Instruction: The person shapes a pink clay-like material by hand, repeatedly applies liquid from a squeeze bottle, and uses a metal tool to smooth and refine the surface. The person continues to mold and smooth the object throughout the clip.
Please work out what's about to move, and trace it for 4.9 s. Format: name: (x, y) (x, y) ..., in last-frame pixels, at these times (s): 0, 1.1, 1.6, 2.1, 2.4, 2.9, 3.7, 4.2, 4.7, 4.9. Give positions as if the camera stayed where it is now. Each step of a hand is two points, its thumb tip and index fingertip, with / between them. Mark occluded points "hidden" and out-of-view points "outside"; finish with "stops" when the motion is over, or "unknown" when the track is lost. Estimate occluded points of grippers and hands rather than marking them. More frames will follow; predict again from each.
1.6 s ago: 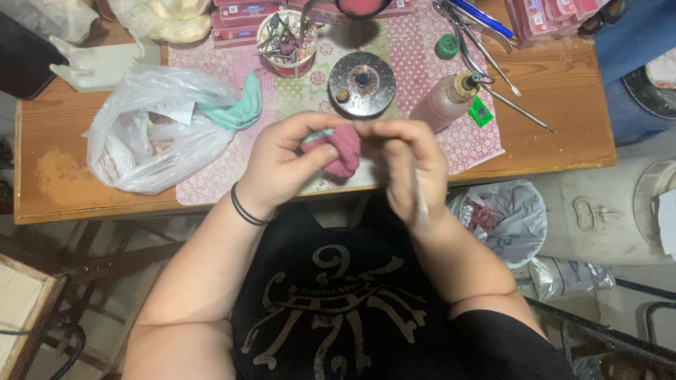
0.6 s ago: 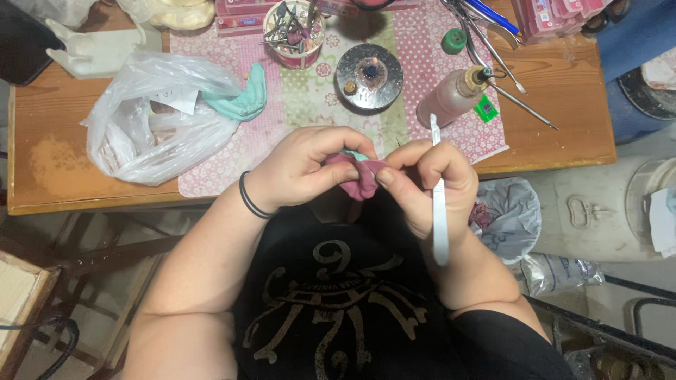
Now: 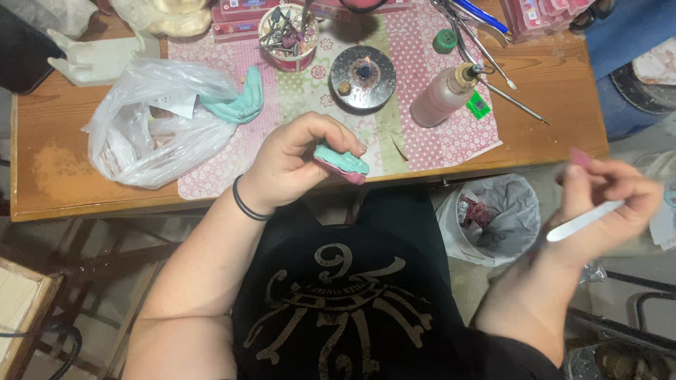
teal dental cast with pink wax: (341, 165) (327, 133) (302, 107) (305, 108) (307, 110) (311, 111) (324, 118) (326, 122) stops
metal scalpel: (597, 214) (467, 130) (435, 132) (409, 168) (393, 176) (400, 178) (503, 207) (400, 174) (393, 177) (391, 178)
squeeze bottle alcohol torch: (445, 95) (442, 94) (388, 111) (364, 147) (351, 147) (361, 145) (441, 85) stops
left hand: (344, 157)/(340, 147) (340, 134)/(329, 127) (313, 103)/(293, 102) (316, 105)/(300, 102) (317, 104)/(304, 103) (320, 108)/(307, 104) (320, 114)/(327, 108) (320, 116)/(330, 109) (320, 115)/(334, 111) (321, 114)/(337, 114)
right hand: (576, 166)/(611, 196) (424, 118)/(473, 121) (393, 117)/(421, 112) (343, 175)/(393, 153) (346, 176)/(393, 168) (352, 168)/(397, 167) (531, 194)/(476, 149) (347, 152)/(356, 145) (346, 151)/(366, 159) (346, 150)/(364, 161)

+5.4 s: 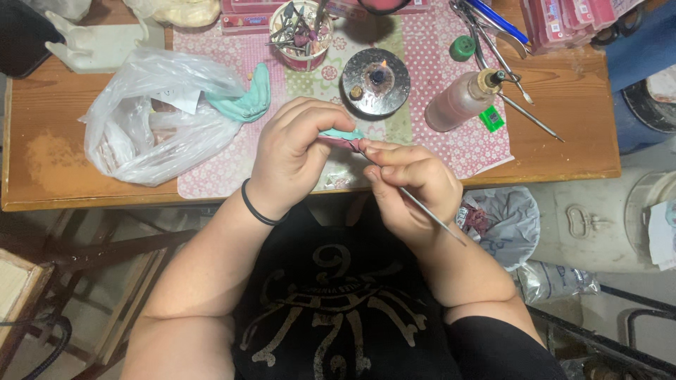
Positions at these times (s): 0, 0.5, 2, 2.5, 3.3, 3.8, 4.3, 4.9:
teal dental cast with pink wax: (342, 138) (343, 149) (345, 159) (347, 154) (348, 156) (353, 153) (358, 156) (360, 152)
metal scalpel: (410, 195) (434, 180) (441, 195) (430, 208) (430, 222) (410, 190) (402, 182) (402, 187)
left hand: (332, 124)/(350, 127) (334, 137)/(355, 138) (349, 162)/(354, 150) (341, 146)/(358, 144) (341, 149)/(357, 142) (349, 146)/(367, 141) stops
right hand: (362, 164)/(379, 177) (383, 176)/(409, 175) (394, 186)/(418, 188) (373, 185)/(396, 193) (394, 187)/(402, 193) (371, 158)/(394, 178) (383, 142)/(396, 175) (386, 145)/(397, 176)

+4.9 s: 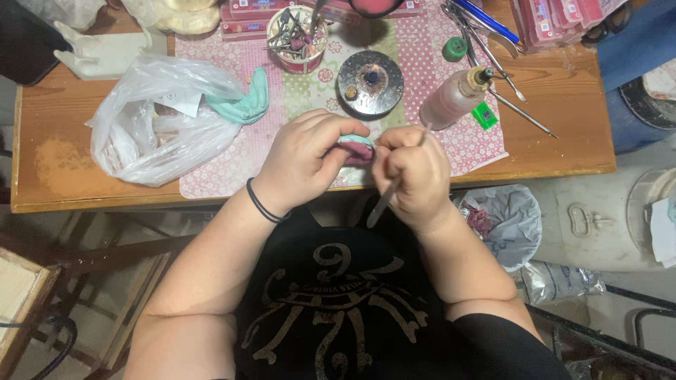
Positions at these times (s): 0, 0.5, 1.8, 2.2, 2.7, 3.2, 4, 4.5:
teal dental cast with pink wax: (356, 149) (352, 152) (330, 123) (326, 120) (328, 123) (331, 126) (330, 138) (335, 142)
metal scalpel: (397, 182) (599, 221) (446, 166) (409, 180) (407, 181) (458, 158) (458, 197) (422, 163)
squeeze bottle alcohol torch: (453, 99) (453, 99) (426, 126) (378, 148) (376, 148) (442, 116) (454, 104) (454, 104)
left hand: (348, 144)/(365, 134) (326, 151)/(364, 135) (324, 129)/(313, 101) (324, 125)/(309, 106) (328, 126)/(311, 107) (327, 130)/(311, 105) (345, 136)/(331, 115) (353, 141)/(344, 127)
right hand: (382, 142)/(393, 172) (606, 198)/(616, 215) (408, 143)/(456, 145) (365, 169)/(412, 171) (367, 167)/(411, 175) (430, 128)/(474, 139) (467, 188)/(427, 157) (386, 146)/(402, 135)

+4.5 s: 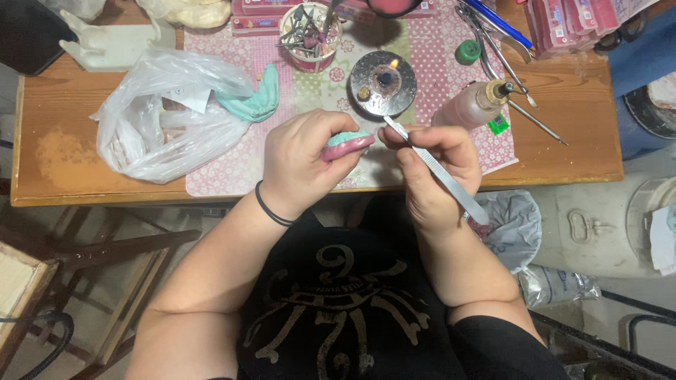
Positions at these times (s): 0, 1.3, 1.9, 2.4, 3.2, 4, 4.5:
metal scalpel: (435, 169) (422, 193) (416, 188) (408, 184) (406, 190) (417, 187) (578, 236)
left hand: (364, 144)/(356, 130) (370, 151)/(363, 129) (362, 142)/(362, 127) (352, 134)/(354, 125) (350, 137)/(351, 130) (373, 154)/(367, 132) (360, 152)/(348, 132)
right hand: (399, 151)/(415, 140) (380, 162)/(395, 175) (381, 156)/(394, 169) (373, 155)/(388, 168) (373, 161)/(386, 172) (376, 148)/(405, 169) (587, 185)/(603, 218)

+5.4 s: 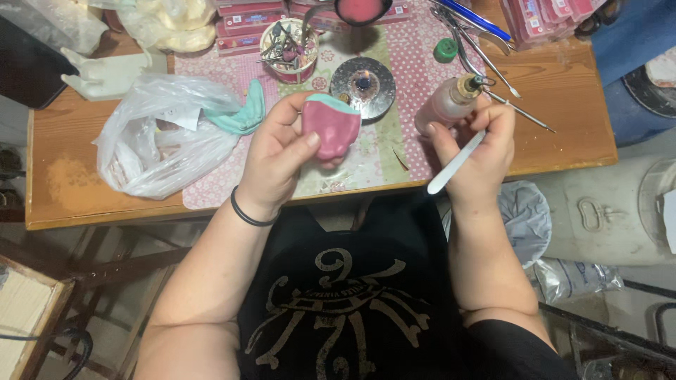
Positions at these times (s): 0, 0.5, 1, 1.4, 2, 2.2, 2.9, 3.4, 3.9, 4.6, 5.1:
teal dental cast with pink wax: (331, 125) (340, 124) (343, 125) (344, 126) (346, 127) (345, 126) (344, 132) (349, 146) (345, 146) (341, 143) (339, 142)
metal scalpel: (467, 151) (420, 184) (416, 192) (413, 193) (410, 193) (413, 193) (476, 177) (580, 106) (500, 176) (396, 166) (388, 170)
squeeze bottle alcohol torch: (447, 106) (390, 147) (382, 154) (379, 151) (378, 152) (382, 150) (449, 132) (571, 65) (560, 66) stops
left hand: (319, 134)/(323, 98) (334, 153)/(325, 94) (338, 157)/(328, 98) (341, 159)/(332, 102) (341, 160)/(333, 104) (341, 159)/(332, 102) (337, 159)/(333, 103) (337, 152)/(345, 119) (329, 134)/(345, 119) stops
right hand: (429, 124)/(478, 131) (378, 166)/(426, 169) (376, 170)/(418, 179) (372, 165)/(416, 180) (370, 165)/(411, 181) (373, 162)/(413, 180) (431, 141)/(472, 160) (554, 79)/(598, 87) (507, 154)/(462, 119) (359, 145)/(377, 148) (352, 145)/(369, 156)

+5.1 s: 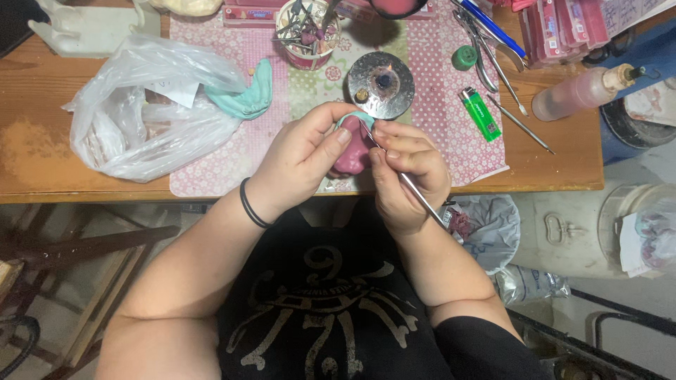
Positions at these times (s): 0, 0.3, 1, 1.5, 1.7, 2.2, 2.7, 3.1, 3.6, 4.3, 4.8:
teal dental cast with pink wax: (353, 142) (352, 140) (351, 141) (350, 140) (351, 139) (353, 141) (352, 140) (343, 134) (338, 129) (335, 130) (332, 129)
metal scalpel: (405, 178) (405, 180) (411, 184) (409, 184) (412, 184) (420, 186) (428, 187) (424, 189) (421, 189) (410, 191) (405, 193)
left hand: (345, 131)/(361, 116) (343, 126)/(361, 114) (347, 129)/(364, 115) (358, 149)/(364, 118) (358, 148)/(364, 117) (356, 145)/(362, 115) (350, 146)/(359, 118) (344, 140)/(351, 111) (339, 132)/(342, 103) (335, 129)/(337, 97) (332, 126)/(335, 98)
right hand: (369, 147)/(387, 161) (370, 148)/(386, 164) (368, 152)/(384, 166) (369, 155)/(385, 169) (372, 156)/(387, 168) (380, 162)/(393, 174) (389, 166)/(400, 176) (384, 168)/(398, 176) (389, 168)/(406, 176) (373, 166)/(390, 177) (372, 168)/(388, 179)

